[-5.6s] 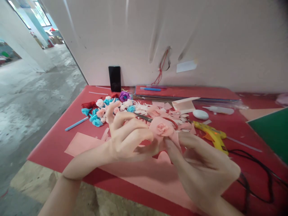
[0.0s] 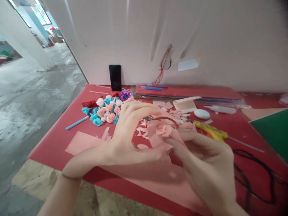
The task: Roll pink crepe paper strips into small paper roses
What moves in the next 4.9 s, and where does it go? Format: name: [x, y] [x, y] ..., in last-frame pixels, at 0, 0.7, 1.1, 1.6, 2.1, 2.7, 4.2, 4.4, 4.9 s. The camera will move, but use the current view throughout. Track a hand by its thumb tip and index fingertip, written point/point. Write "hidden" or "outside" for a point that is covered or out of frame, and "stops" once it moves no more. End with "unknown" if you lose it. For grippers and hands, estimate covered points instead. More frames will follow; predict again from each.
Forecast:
pink crepe paper rose on a wire stem: [163, 131] [163, 139] [156, 151] [154, 157] [155, 156] [159, 154] [166, 130] [165, 129] [162, 130]
left hand: [172, 143]/[168, 116] [160, 138]/[170, 142] [167, 146]/[167, 149] [165, 150]/[154, 158] [165, 170]/[159, 163] [167, 170]/[164, 157] [169, 134]/[160, 138] [167, 131]/[164, 139] [166, 136]/[167, 136]
right hand: [166, 136]/[169, 147] [165, 143]/[168, 154] [161, 144]/[170, 163] [157, 153]/[156, 167] [165, 153]/[157, 163] [165, 149]/[167, 162] [165, 133]/[168, 146] [165, 134]/[168, 149] [165, 135]/[164, 143]

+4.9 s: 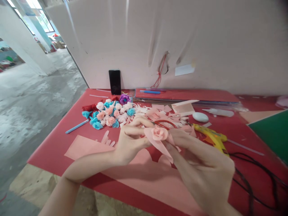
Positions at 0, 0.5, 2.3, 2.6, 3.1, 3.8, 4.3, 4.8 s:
pink crepe paper rose on a wire stem: [159, 134] [157, 137] [174, 172] [165, 168] [158, 156] [157, 142] [157, 145] [167, 144]
left hand: [162, 140]/[164, 140] [161, 140]/[155, 144] [180, 166]/[176, 171] [177, 156]/[168, 173] [168, 144]/[162, 167] [170, 165]/[174, 138] [159, 152]/[176, 142] [154, 150]/[175, 132]
right hand: [162, 138]/[161, 146] [165, 142]/[165, 153] [175, 145]/[165, 155] [172, 144]/[161, 153] [171, 151]/[165, 161] [169, 148]/[161, 150] [164, 148]/[157, 150] [168, 145]/[164, 149]

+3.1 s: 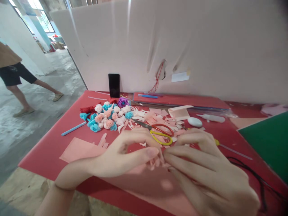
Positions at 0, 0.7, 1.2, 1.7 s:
pink crepe paper rose on a wire stem: [156, 160] [154, 146] [155, 148] [164, 148]
left hand: [166, 148]/[160, 170] [167, 168]/[171, 142] [157, 155]/[172, 146] [152, 153]/[172, 137]
right hand: [168, 154]/[163, 164] [166, 152]/[159, 154] [161, 152]/[155, 154] [165, 149]/[161, 153]

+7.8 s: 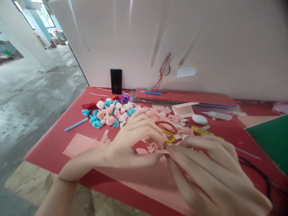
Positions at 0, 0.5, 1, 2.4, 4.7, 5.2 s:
pink crepe paper rose on a wire stem: [153, 147] [155, 151] [158, 164] [165, 146] [190, 158] [174, 159]
left hand: [170, 153]/[161, 152] [156, 154]/[166, 154] [157, 164]/[174, 171] [166, 153]/[168, 129] [178, 164]/[171, 170] [174, 154]/[160, 160]
right hand: [168, 148]/[162, 154] [166, 150]/[171, 169] [160, 169]/[162, 179] [158, 150]/[154, 157] unknown

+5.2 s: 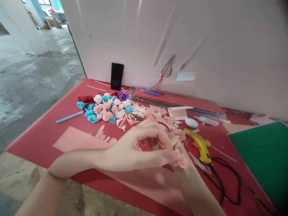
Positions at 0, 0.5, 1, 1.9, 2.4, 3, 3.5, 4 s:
pink crepe paper rose on a wire stem: [179, 160] [173, 161] [168, 163] [169, 159] [164, 144] [168, 129] [166, 126] [174, 132]
left hand: [177, 154]/[164, 160] [172, 148]/[165, 160] [176, 149]/[169, 161] [176, 147]/[169, 159] [165, 132]/[164, 143] [171, 137]/[171, 136] [165, 130]/[167, 130] [172, 134]/[170, 143]

